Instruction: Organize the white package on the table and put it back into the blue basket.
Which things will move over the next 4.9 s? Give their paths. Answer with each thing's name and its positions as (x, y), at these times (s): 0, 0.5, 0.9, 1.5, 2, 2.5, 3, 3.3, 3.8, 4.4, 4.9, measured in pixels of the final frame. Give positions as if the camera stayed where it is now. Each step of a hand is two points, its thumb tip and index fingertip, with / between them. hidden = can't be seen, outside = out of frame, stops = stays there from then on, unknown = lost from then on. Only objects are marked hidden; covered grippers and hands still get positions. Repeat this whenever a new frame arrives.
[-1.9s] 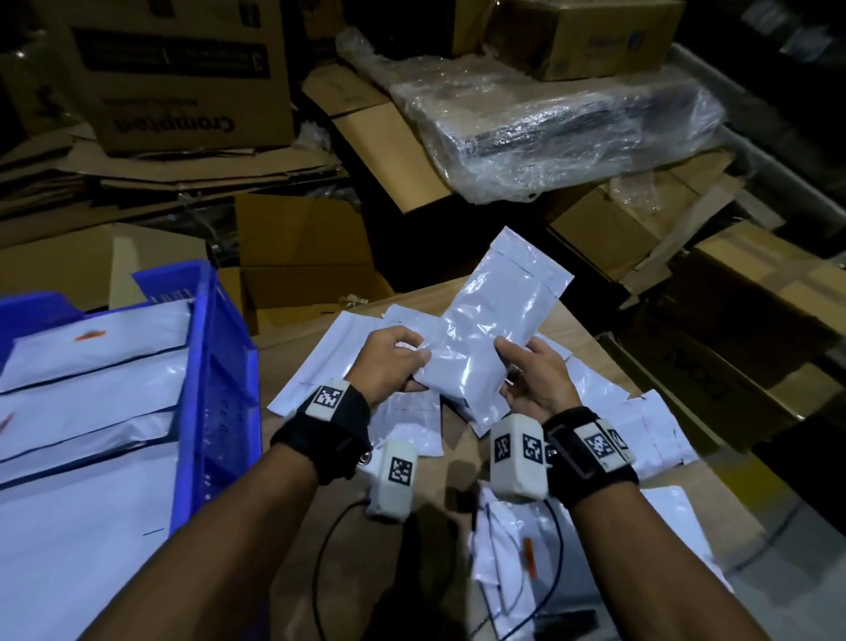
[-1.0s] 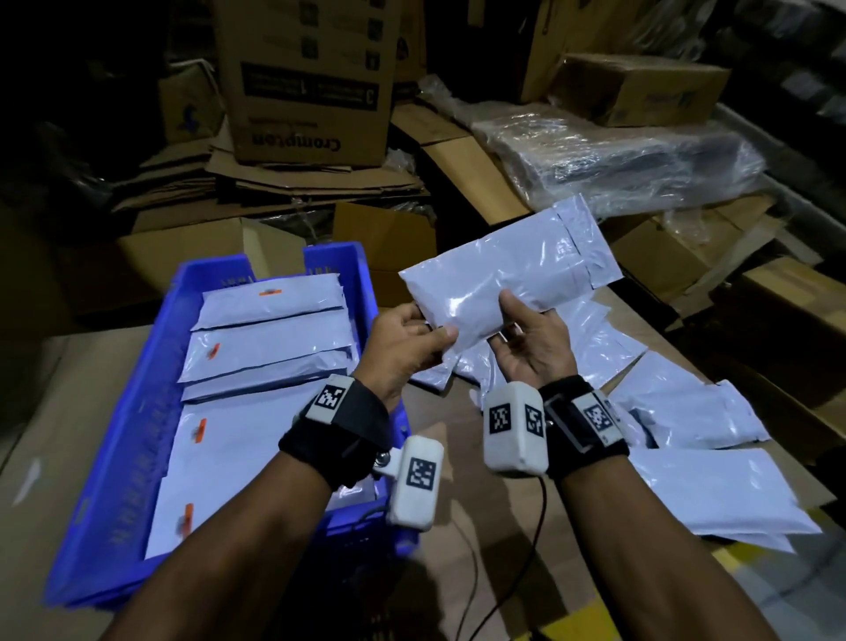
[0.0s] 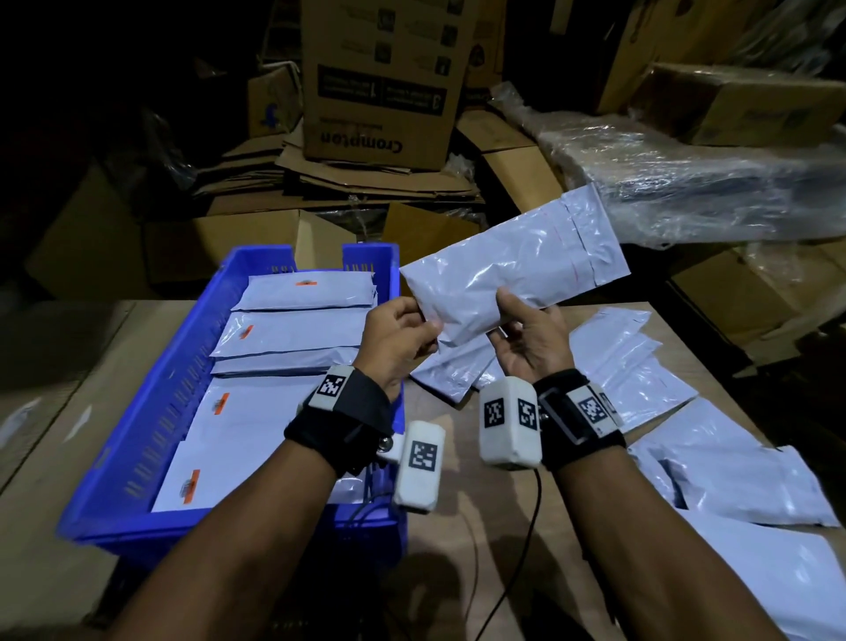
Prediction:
white package with orange label: (516, 264) (467, 280) (400, 296) (391, 308) (384, 327) (318, 389) (300, 456) (304, 454) (312, 471) (220, 497) (220, 497)
left hand: (440, 325)/(436, 311) (440, 272)/(417, 252) (413, 269)/(383, 259) (353, 264)/(355, 259) (291, 294)/(289, 286) (175, 410)/(167, 389) (201, 503)/(183, 512) (205, 506)/(173, 518) (206, 504)/(171, 514) (223, 473)/(221, 465) (472, 372)/(457, 355)
right hand: (495, 293)/(509, 289) (474, 322)/(483, 290) (421, 363)/(421, 327) (452, 343)/(485, 327) (444, 345)/(456, 328) (356, 372)/(360, 343) (320, 441)/(319, 423) (306, 450)/(304, 434) (291, 476)/(254, 460) (282, 416)/(277, 395) (518, 417)/(525, 406)

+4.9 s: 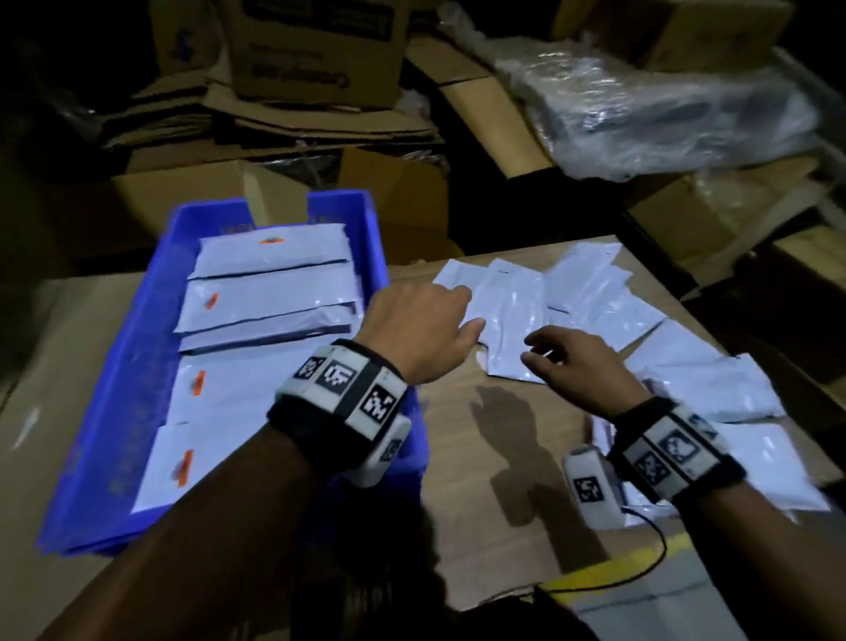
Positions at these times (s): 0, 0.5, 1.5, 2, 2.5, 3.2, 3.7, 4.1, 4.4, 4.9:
white package with orange label: (579, 272) (579, 272) (600, 262) (593, 261) (558, 261) (550, 282) (536, 305) (534, 311) (531, 310) (510, 285)
left hand: (487, 313)/(465, 298) (541, 305)/(527, 297) (533, 320)/(517, 302) (574, 261)/(559, 257) (538, 273)/(541, 263) (530, 274)/(516, 244) (512, 239)/(503, 224) (509, 246)/(506, 233) (504, 234)/(504, 235) (458, 206)/(462, 207)
right hand: (527, 354)/(529, 343) (585, 313)/(586, 312) (609, 267)/(613, 262) (609, 269)/(613, 259) (590, 238)/(602, 228) (574, 251)/(570, 240) (554, 273)/(546, 259) (569, 234)/(551, 242) (569, 227)/(550, 241) (531, 311)/(523, 293)

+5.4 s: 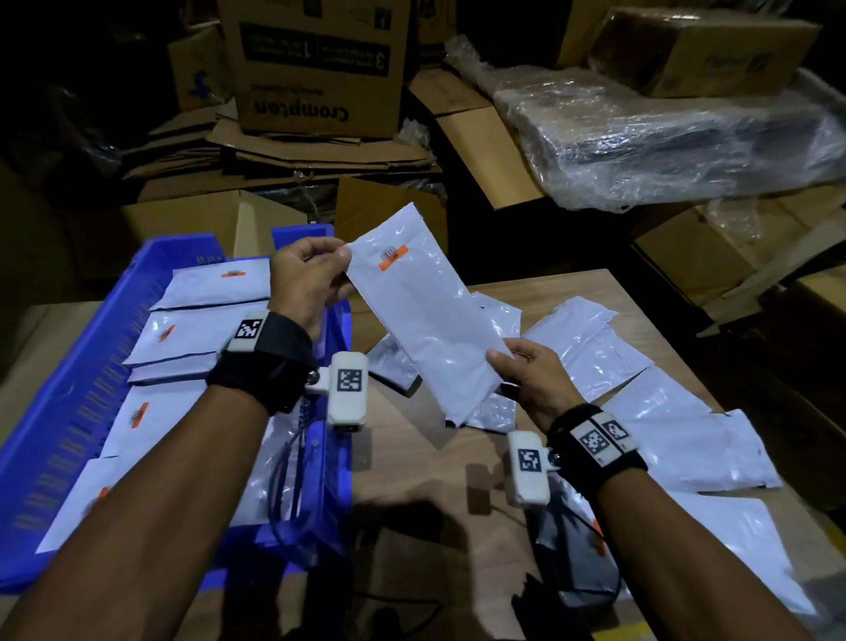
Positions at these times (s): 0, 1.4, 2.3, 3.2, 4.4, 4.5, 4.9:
white package with orange label: (430, 315) (150, 410) (89, 441) (111, 443) (157, 396) stops
left hand: (345, 252)/(342, 246) (88, 484)/(115, 490) (115, 509)/(150, 502) (97, 518)/(144, 518) (196, 400)/(201, 385) (192, 390)/(198, 380) (230, 362)/(225, 332)
right hand: (489, 352)/(490, 347) (269, 365)/(266, 343) (195, 442)/(167, 394) (186, 441)/(163, 397) (226, 364)/(206, 327) (225, 357)/(207, 320) (277, 347)/(282, 315)

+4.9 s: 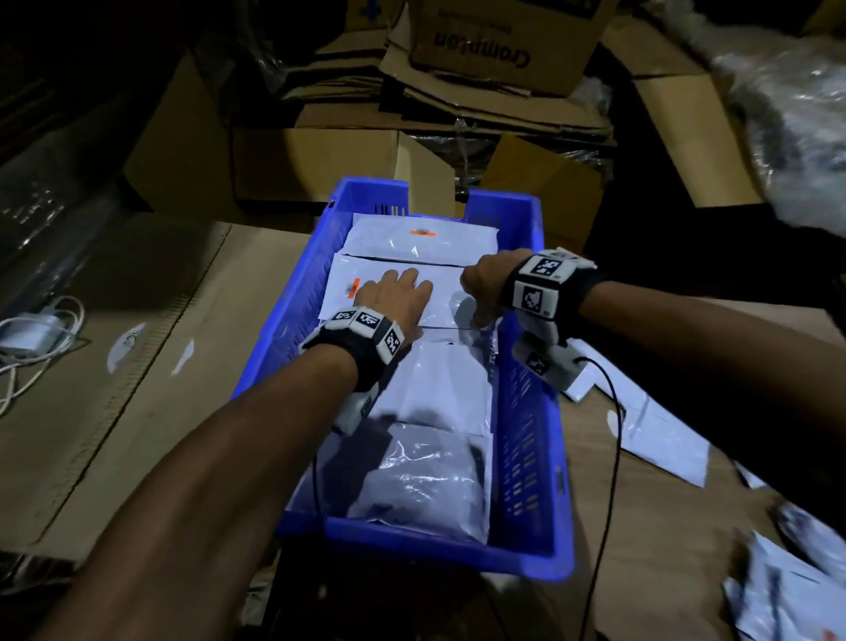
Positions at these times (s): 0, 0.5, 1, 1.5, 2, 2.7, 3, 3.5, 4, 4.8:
white package with orange label: hidden hidden hidden hidden hidden (811, 386) (811, 386) (782, 376) (782, 371) outside
left hand: (420, 332)/(418, 299) (423, 313)/(413, 302) (412, 315)/(398, 312) (412, 319)/(406, 296) (392, 315)/(396, 303) (694, 323)/(665, 304) (736, 368)/(707, 353) (676, 410)/(682, 376) (683, 411)/(677, 379) (844, 410)/outside
right hand: (476, 330)/(480, 293) (457, 320)/(449, 284) (448, 322)/(457, 296) (465, 312)/(460, 292) (457, 324)/(456, 297) (716, 396)/(733, 371) (776, 426)/(789, 414) (766, 381)/(790, 404) (782, 396)/(801, 393) outside

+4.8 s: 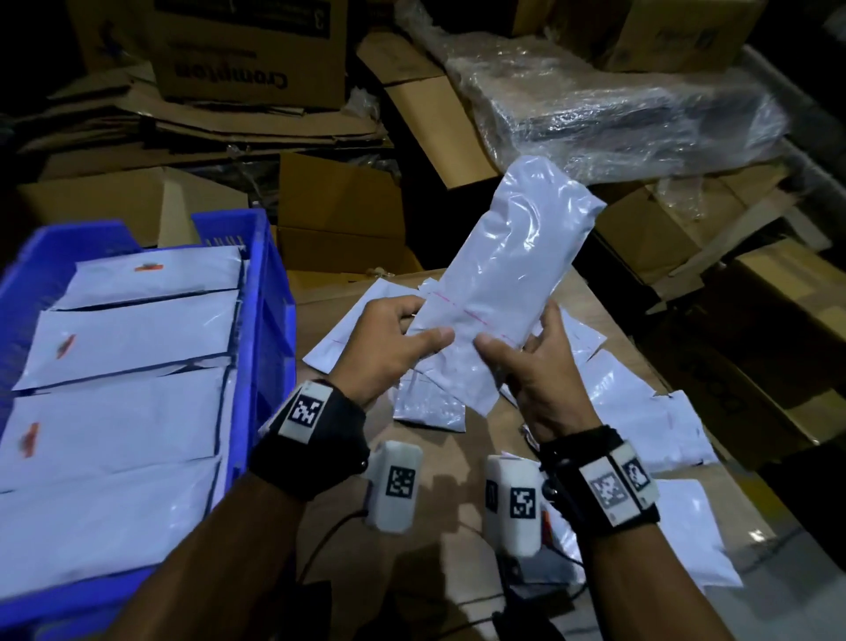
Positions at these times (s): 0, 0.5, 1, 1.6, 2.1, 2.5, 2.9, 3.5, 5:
white package with orange label: (502, 284) (370, 321) (283, 379) (314, 296) (349, 319) (341, 336) (338, 360) (326, 372) (340, 404)
left hand: (449, 334)/(454, 321) (300, 347)/(318, 308) (225, 263)/(223, 278) (283, 246)/(255, 227) (288, 252)/(290, 230) (255, 233)/(281, 241) (293, 243)/(293, 230) (283, 253)/(283, 261) (296, 288)/(293, 303)
right hand: (480, 338)/(510, 292) (357, 412)/(392, 331) (305, 463)/(322, 381) (383, 383)/(360, 337) (391, 353)/(411, 308) (386, 380)/(383, 357) (392, 395)/(391, 379) (385, 401)/(385, 384) (380, 291)/(370, 303)

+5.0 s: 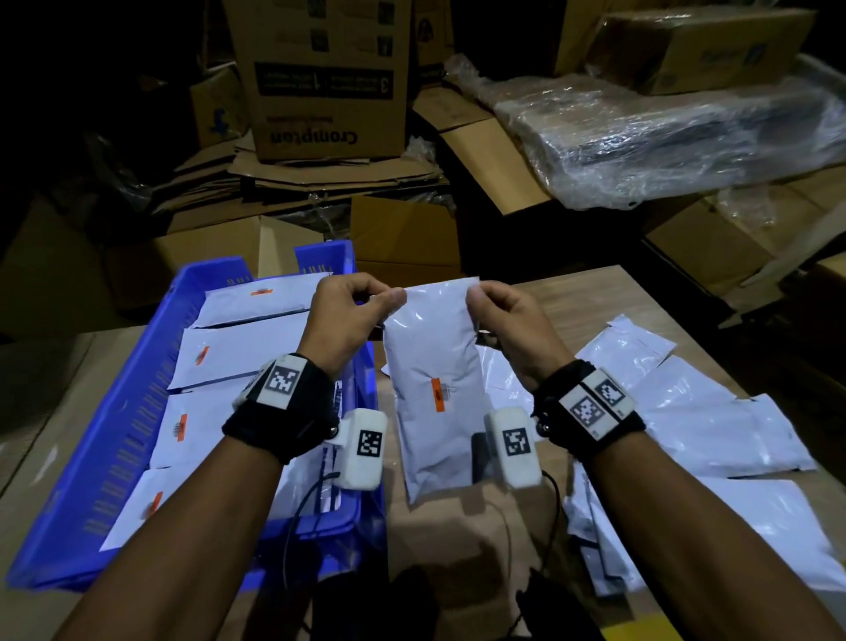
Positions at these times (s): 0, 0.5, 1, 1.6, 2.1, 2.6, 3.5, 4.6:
white package with orange label: (436, 387) (419, 335) (425, 328) (434, 300) (286, 306) (225, 402) (207, 421) (255, 411)
left hand: (401, 290)/(398, 302) (330, 281)/(331, 291) (335, 332)/(341, 324) (358, 333)/(351, 332) (142, 412)/(131, 413) (103, 494)/(71, 461) (102, 479)/(84, 456) (232, 419)/(225, 397)
right hand: (466, 292)/(459, 301) (492, 377)/(490, 363) (524, 310)/(509, 319) (438, 313)/(435, 310) (295, 304)/(286, 294) (240, 369)/(229, 360) (232, 434)/(235, 407) (270, 359)/(250, 334)

